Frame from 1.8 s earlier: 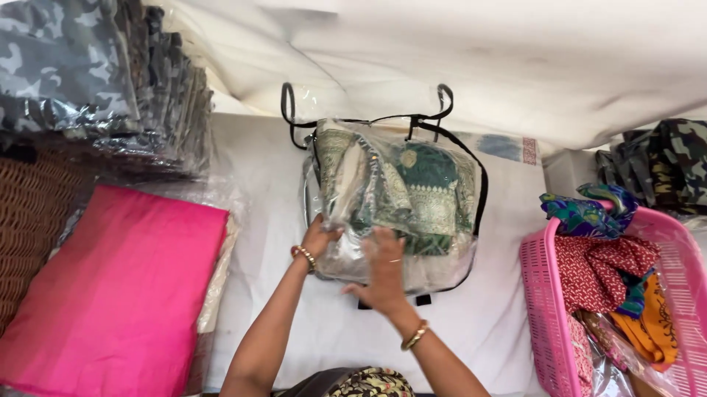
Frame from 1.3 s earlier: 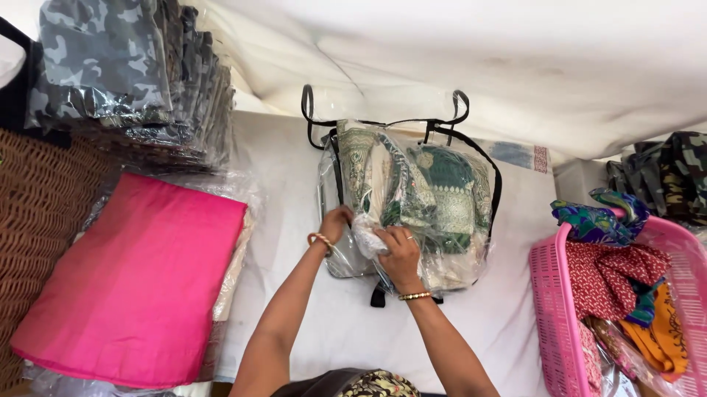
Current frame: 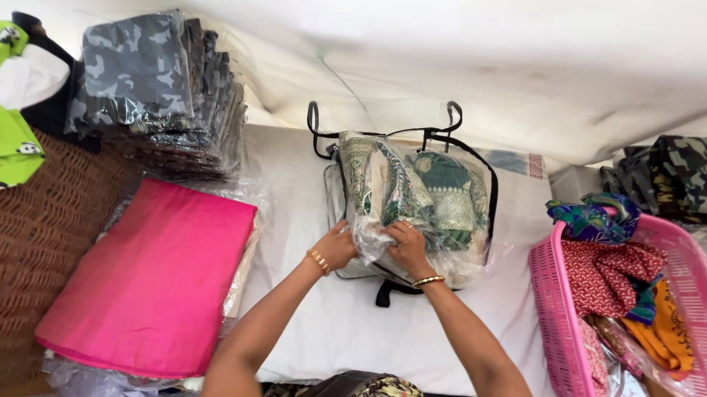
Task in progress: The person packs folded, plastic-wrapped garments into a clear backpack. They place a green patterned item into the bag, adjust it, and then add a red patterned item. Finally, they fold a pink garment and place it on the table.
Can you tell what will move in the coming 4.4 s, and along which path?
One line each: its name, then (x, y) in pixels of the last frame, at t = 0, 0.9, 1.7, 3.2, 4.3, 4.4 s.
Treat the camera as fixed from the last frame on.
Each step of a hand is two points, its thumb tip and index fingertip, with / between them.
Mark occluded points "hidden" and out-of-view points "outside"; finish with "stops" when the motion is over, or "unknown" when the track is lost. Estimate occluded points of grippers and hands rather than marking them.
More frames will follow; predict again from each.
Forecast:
plastic-wrapped green patterned garment: (418, 206) (405, 214) (414, 223) (406, 221) (399, 219) (399, 221)
left hand: (349, 256)/(350, 254) (308, 196)/(306, 189) (329, 225)/(340, 209) (390, 324)/(398, 297) (410, 274)/(411, 235) (400, 261)/(414, 220)
right hand: (390, 244)/(382, 232) (393, 282)/(378, 278) (377, 276)/(366, 268) (474, 323)/(462, 313) (422, 254)/(428, 223) (431, 247)/(424, 216)

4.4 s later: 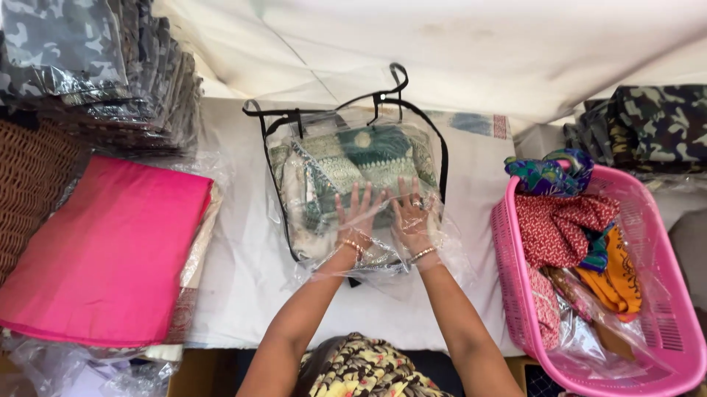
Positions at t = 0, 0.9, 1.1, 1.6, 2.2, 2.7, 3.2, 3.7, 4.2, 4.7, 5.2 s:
clear backpack with black trim: (356, 187) (356, 187) (356, 187) (356, 187) (358, 183) (361, 177) (359, 180) (379, 185) (379, 185) (379, 185) (374, 178)
plastic-wrapped green patterned garment: (359, 190) (363, 186) (362, 182) (360, 183) (356, 187) (361, 183) (356, 188) (376, 188) stops
left hand: (365, 231)/(378, 190) (370, 259)/(380, 221) (372, 249)/(381, 220) (420, 248)/(440, 222) (423, 243)/(427, 221) (421, 234)/(434, 217) (422, 231)/(431, 215) (322, 314)/(329, 302) (316, 289)/(313, 270) (314, 278)/(302, 271) (324, 255)/(322, 279)
right hand: (395, 217)/(387, 186) (404, 244)/(385, 218) (399, 242)/(383, 217) (483, 227)/(480, 220) (448, 218)/(451, 228) (456, 212)/(453, 227) (456, 209)/(454, 224) (399, 325)/(387, 314) (371, 268)/(364, 261) (328, 253)/(314, 244) (337, 258)/(322, 248)

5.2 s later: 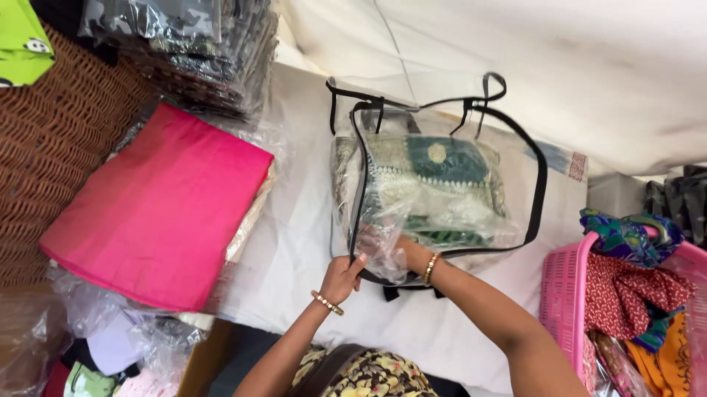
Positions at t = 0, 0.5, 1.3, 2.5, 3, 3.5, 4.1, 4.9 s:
clear backpack with black trim: (440, 190) (423, 196) (418, 198) (399, 191) (400, 197) (400, 197) (413, 201) (403, 204)
plastic-wrapped green patterned garment: (429, 193) (413, 201) (411, 199) (402, 195) (401, 198) (404, 200) (406, 202) (398, 202)
left hand: (365, 254)/(356, 279) (315, 237)/(315, 249) (325, 241)/(334, 225) (308, 200)/(302, 200) (376, 226)/(390, 198) (367, 229)/(377, 197) (361, 276)/(359, 262) (378, 228)/(385, 215)
right hand: (371, 258)/(357, 243) (356, 254)/(342, 241) (475, 280)/(481, 272) (451, 253)/(462, 259) (407, 248)/(413, 210) (409, 249)/(425, 213) (405, 277)/(412, 269) (403, 243)/(409, 219)

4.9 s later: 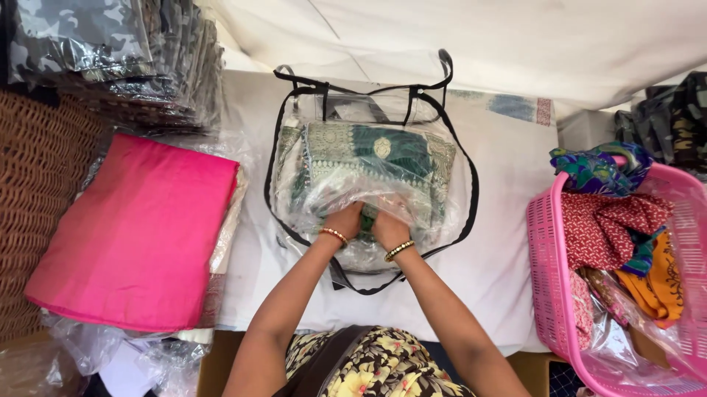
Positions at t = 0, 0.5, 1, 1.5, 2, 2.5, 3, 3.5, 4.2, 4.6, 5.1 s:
clear backpack with black trim: (371, 185) (371, 185) (371, 185) (371, 185) (371, 185) (371, 185) (381, 188) (389, 189) (382, 183) (379, 181) (376, 177)
left hand: (356, 211)/(360, 196) (323, 202)/(337, 196) (331, 218)/(340, 208) (356, 205)/(352, 176) (344, 177)/(331, 149) (368, 199)/(355, 168) (305, 283)/(311, 272) (342, 194)/(338, 206) (305, 227)/(307, 225) (306, 227)/(316, 217) (277, 242)/(272, 240)
right hand: (382, 219)/(382, 194) (405, 221)/(409, 201) (410, 225)/(415, 211) (376, 205)/(400, 177) (388, 171)/(417, 149) (392, 195)/(411, 169) (426, 292)/(423, 290) (426, 208)/(426, 218) (454, 241)/(460, 246) (458, 233)/(463, 216) (467, 274)/(471, 272)

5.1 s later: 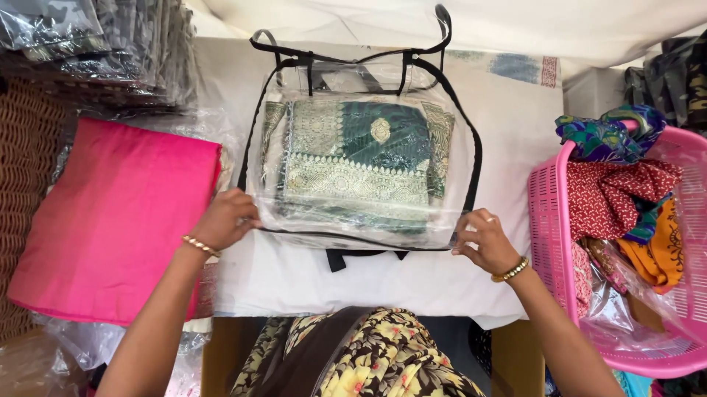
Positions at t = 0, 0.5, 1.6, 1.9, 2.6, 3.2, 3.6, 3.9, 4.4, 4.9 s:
folded pink garment: (120, 221) (120, 221) (120, 221) (120, 221) (120, 221) (120, 221) (120, 221) (120, 221) (120, 221) (122, 246)
left hand: (259, 229)/(254, 227) (284, 212)/(280, 207) (286, 229)/(284, 221) (277, 220)/(278, 214) (300, 220)/(290, 223) (338, 250)/(337, 223) (315, 218)/(312, 213) (252, 173)/(258, 141) (190, 258)/(184, 251) (118, 305)/(87, 331)
right hand: (455, 253)/(459, 251) (435, 227)/(442, 224) (426, 228)/(426, 216) (433, 222)/(435, 219) (427, 222)/(432, 222) (450, 179)/(467, 166) (479, 161)/(485, 158) (403, 177)/(405, 141) (323, 212)/(316, 186) (190, 200)/(183, 169)

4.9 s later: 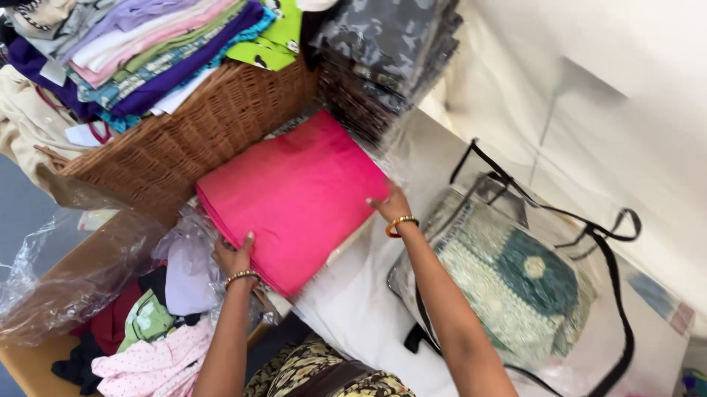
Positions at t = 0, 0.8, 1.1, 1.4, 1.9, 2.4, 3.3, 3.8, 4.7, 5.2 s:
clear backpack with black trim: (510, 281) (510, 281) (510, 281) (510, 281) (510, 281) (510, 281) (501, 293) (561, 320) (588, 310) (588, 310)
folded pink garment: (293, 198) (306, 197) (307, 199) (312, 200) (310, 197) (316, 196) (313, 188) (313, 188) (322, 196) (321, 193)
left hand: (252, 235)/(216, 235) (268, 217)/(259, 206) (258, 223)/(259, 213) (264, 214)/(268, 213) (268, 228)/(272, 221) (275, 228)/(279, 223) (435, 223)/(445, 202) (501, 241)/(507, 223) (286, 228)/(247, 225) (306, 231)/(293, 219)
right hand: (368, 206)/(379, 182) (386, 195)/(388, 195) (384, 194)/(389, 194) (383, 195)/(383, 198) (384, 195)/(383, 197) (383, 201)/(399, 196) (638, 344)/(639, 349) outside (386, 190)/(394, 194) (375, 200)/(377, 195)

